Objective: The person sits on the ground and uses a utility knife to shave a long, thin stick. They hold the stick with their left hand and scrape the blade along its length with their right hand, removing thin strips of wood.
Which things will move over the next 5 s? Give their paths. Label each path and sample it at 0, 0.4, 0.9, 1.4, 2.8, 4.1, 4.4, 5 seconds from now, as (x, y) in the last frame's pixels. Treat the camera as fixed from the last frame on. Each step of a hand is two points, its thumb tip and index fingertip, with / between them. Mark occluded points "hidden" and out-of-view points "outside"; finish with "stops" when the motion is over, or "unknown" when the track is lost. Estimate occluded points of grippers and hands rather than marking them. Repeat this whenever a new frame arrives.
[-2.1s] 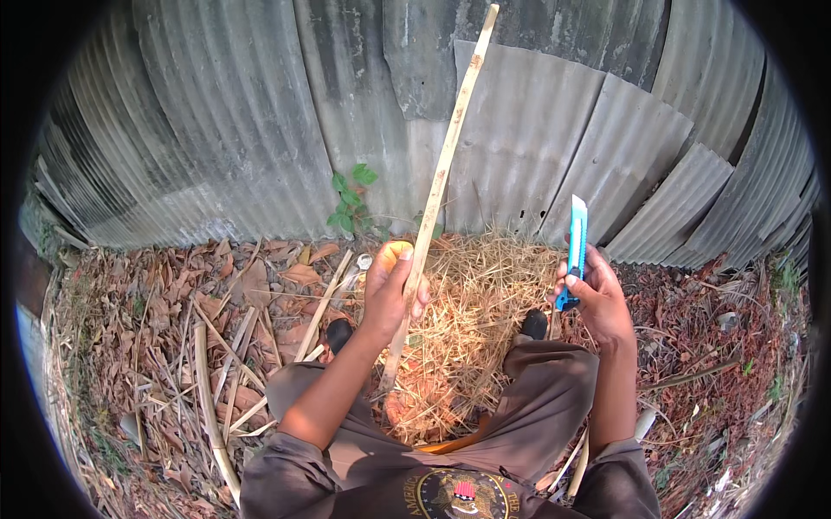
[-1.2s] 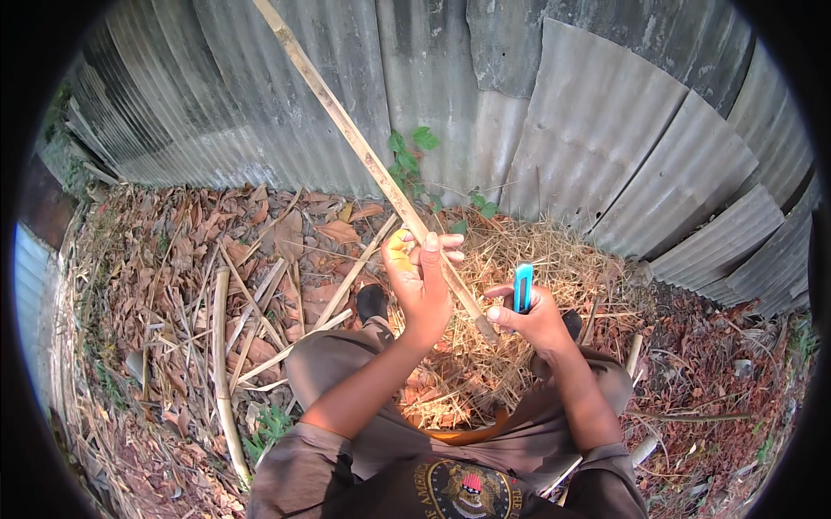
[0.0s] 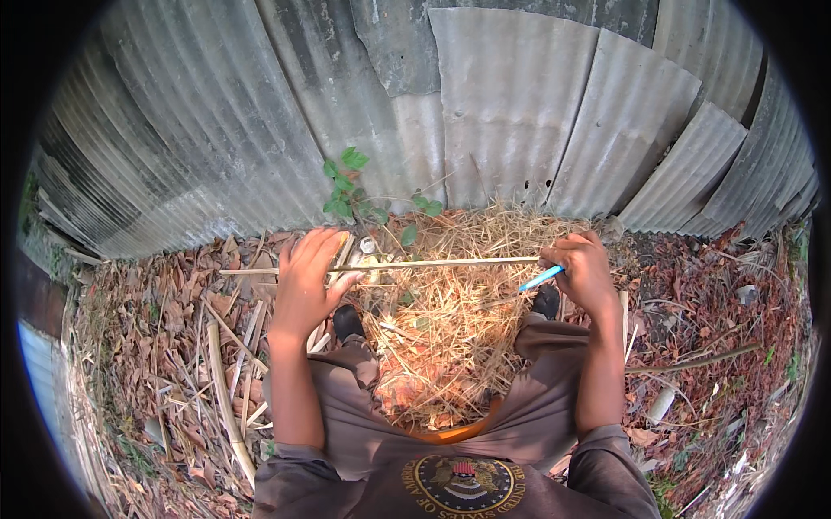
long thin bamboo stick: (390, 265) (416, 249) (497, 252) (520, 260) (467, 219) (441, 254) (443, 287) (431, 300)
blue utility knife: (543, 276) (585, 237) (569, 223) (583, 218) (461, 303) (453, 309) (467, 294) (470, 244)
left hand: (354, 281)/(343, 240) (369, 281)/(362, 283) (477, 281)/(490, 290) (455, 327)/(481, 344) (427, 333)/(422, 302) (412, 400)/(407, 370) (406, 428)/(406, 406) (401, 453)/(397, 438)
right hand: (559, 267)/(549, 261) (580, 219)/(584, 207) (530, 215)/(520, 214) (556, 208)/(546, 208) (443, 310)/(486, 298) (439, 326)/(476, 305) (449, 308)/(487, 293) (460, 254)/(495, 237)

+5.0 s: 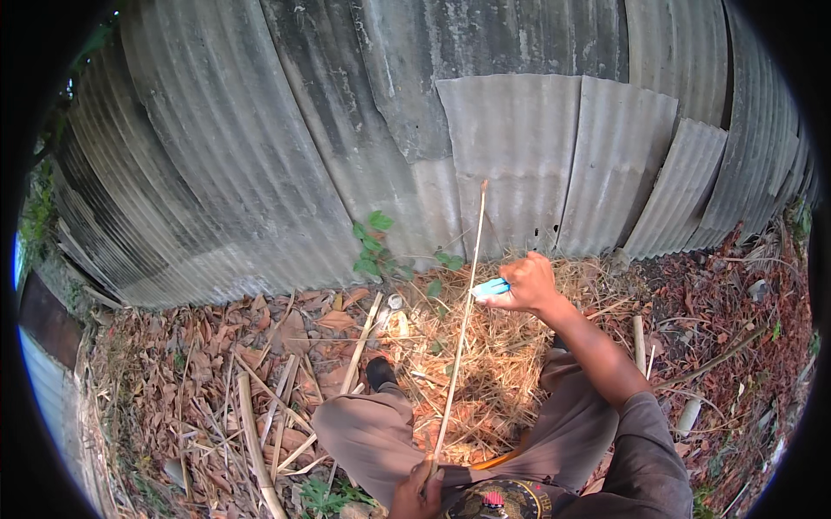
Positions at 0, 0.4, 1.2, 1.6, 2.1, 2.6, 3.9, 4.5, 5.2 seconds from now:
long thin bamboo stick: (461, 340) (478, 362) (455, 333) (472, 258) (481, 249) (491, 260) (464, 327) (484, 369) (460, 257)
blue utility knife: (491, 288) (521, 251) (552, 237) (493, 304) (484, 331) (507, 284) (493, 302) (537, 251) (500, 280)
left hand: (441, 478)/(437, 464) (437, 499)/(438, 493) (422, 473)/(432, 462) (466, 323)/(476, 313) (467, 351)/(457, 329) (466, 362)/(460, 336) (435, 458)/(437, 446) (434, 512)/(436, 505) (449, 330)/(457, 317)
right hand: (483, 297)/(511, 281) (512, 259)/(535, 252) (534, 235)/(553, 257) (479, 317)/(511, 306) (473, 345)/(507, 325) (490, 301)/(524, 295) (481, 315)/(510, 303) (535, 246)/(557, 254) (486, 294)/(509, 287)

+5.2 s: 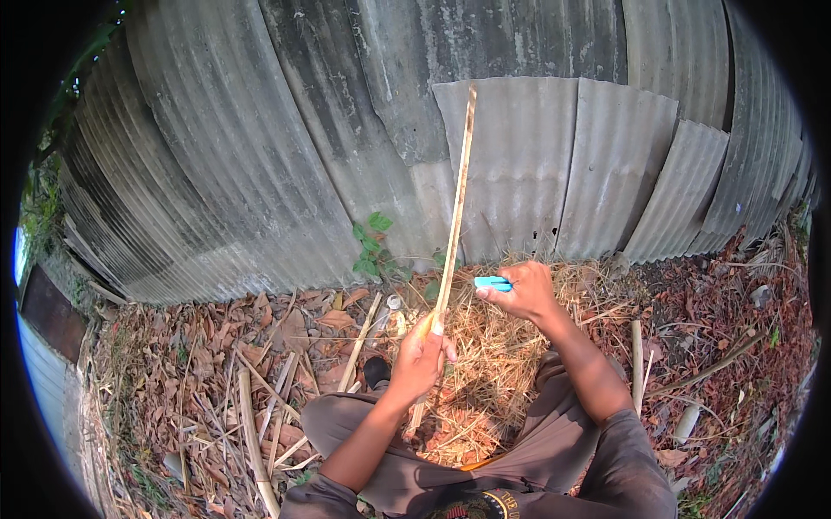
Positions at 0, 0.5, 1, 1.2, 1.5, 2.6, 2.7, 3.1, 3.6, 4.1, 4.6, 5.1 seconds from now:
long thin bamboo stick: (451, 259) (473, 262) (477, 267) (481, 262) (487, 269) (469, 353) (468, 357) (492, 376) (446, 313) (463, 274) (456, 288) (452, 272)
blue utility knife: (492, 283) (482, 314) (484, 312) (487, 308) (500, 290) (503, 272) (502, 275) (566, 240) (471, 336) (472, 345) stops
left hand: (438, 331)/(447, 318) (458, 337)/(457, 323) (452, 349)/(452, 330) (454, 354)/(454, 331) (451, 380)/(451, 358) (431, 479)/(442, 482) (432, 479)/(445, 483) (431, 501)/(447, 502) (439, 400)/(437, 385) (449, 389)/(442, 362) (444, 407)/(428, 378) (440, 396)/(430, 373)
right hand: (476, 297)/(502, 290) (468, 329)/(502, 314) (469, 327)/(503, 315) (474, 318)/(506, 305) (486, 297)/(516, 290) (490, 283)/(518, 275) (488, 287)/(517, 278) (550, 232)/(569, 262) (459, 354)/(492, 333) (461, 361)/(500, 339) (461, 362)/(498, 342) (459, 372)/(495, 350)

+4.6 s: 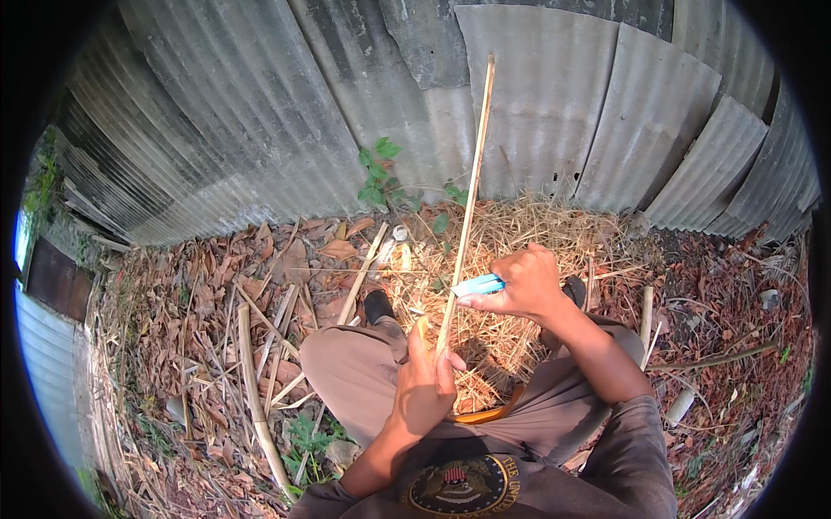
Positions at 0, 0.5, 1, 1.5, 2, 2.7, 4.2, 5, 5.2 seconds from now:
long thin bamboo stick: (467, 221) (465, 202) (465, 201) (473, 234) (484, 249) (483, 293) (468, 211) (499, 184) (500, 196)
blue utility knife: (480, 285) (483, 293) (476, 297) (493, 266) (505, 251) (531, 221) (540, 225) (505, 251) (511, 241)
left hand: (444, 356)/(429, 322) (441, 344)/(432, 317) (444, 350)/(433, 323) (443, 372)/(436, 345) (441, 388)/(435, 358) (424, 435)/(429, 425) (433, 328)/(436, 304) (472, 292)/(467, 264) (471, 301)/(468, 275)
right hand: (467, 306)/(510, 287) (464, 317)/(506, 296) (465, 320)/(507, 292) (471, 291)/(514, 273) (486, 268)/(528, 261) (510, 232)/(544, 228) (520, 230)/(547, 232) (486, 268)/(530, 254) (492, 254)/(529, 247)

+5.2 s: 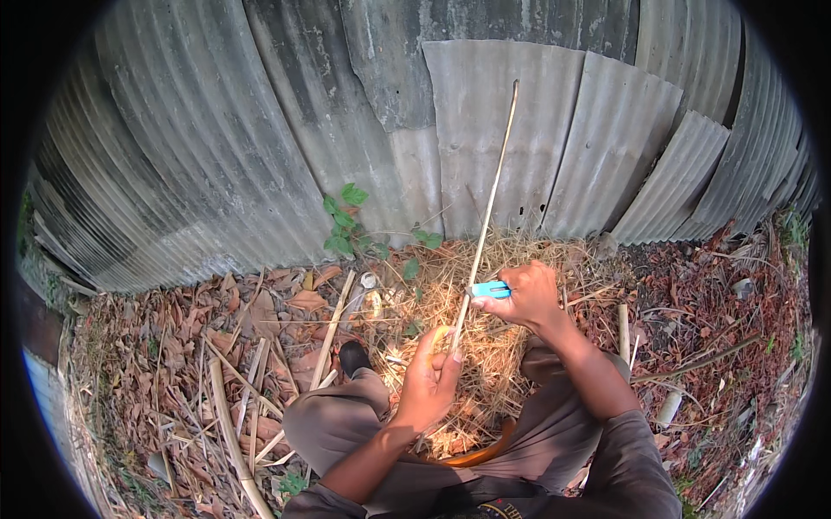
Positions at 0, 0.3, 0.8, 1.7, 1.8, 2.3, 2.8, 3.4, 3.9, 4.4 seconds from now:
long thin bamboo stick: (480, 247) (504, 279) (488, 309) (474, 357) (508, 388) (460, 342) (468, 336) (482, 360) (455, 351) (465, 352)
blue utility knife: (492, 289) (538, 234) (533, 247) (524, 242) (577, 212) (536, 250) (533, 256) (563, 224) (545, 249) (550, 242)
left hand: (460, 357)/(454, 330) (469, 387)/(466, 358) (438, 447)/(432, 423) (426, 516)/(427, 498) outside/(422, 515) (409, 500)/(408, 483) (411, 496)/(406, 480) (420, 515)/(421, 503) (404, 507)/(406, 497) (399, 502)/(403, 495)
right hand: (475, 306)/(511, 293) (513, 243)/(540, 251) (512, 256)/(541, 261) (524, 240)/(548, 242) (560, 208)/(575, 232) (523, 253)/(543, 264) (518, 268)/(544, 261) (554, 223)/(574, 239) (529, 255)/(548, 259) (534, 250)/(559, 251)

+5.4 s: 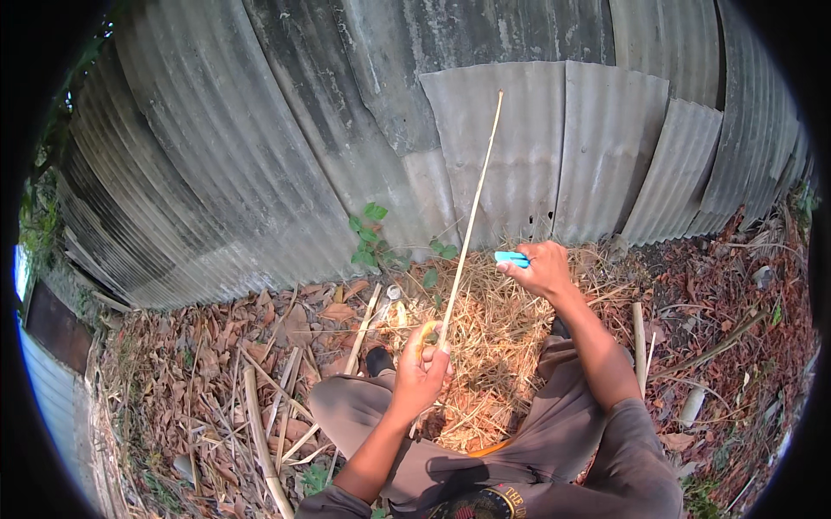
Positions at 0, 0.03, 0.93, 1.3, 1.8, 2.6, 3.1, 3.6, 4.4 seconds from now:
long thin bamboo stick: (462, 256) (466, 252) (469, 242) (483, 248) (491, 282) (458, 358) (458, 255) (487, 248) (460, 244)
blue utility knife: (513, 259) (504, 269) (481, 299) (497, 279) (524, 248) (501, 253) (486, 255) (508, 250) (481, 303)
left hand: (449, 345)/(441, 322) (454, 329)/(446, 307) (457, 340)/(442, 313) (463, 352)/(448, 322) (458, 398)/(447, 369) (406, 487)/(410, 480) (431, 331)/(433, 319) (468, 327)/(468, 324) (454, 329)/(452, 325)
right hand: (493, 269)/(520, 268) (487, 278)/(514, 273) (467, 315)/(501, 302) (483, 289)/(519, 277) (507, 256)/(539, 255) (568, 235)/(588, 250) (477, 262)/(486, 278) (478, 259)/(489, 268) (468, 321)/(502, 295)

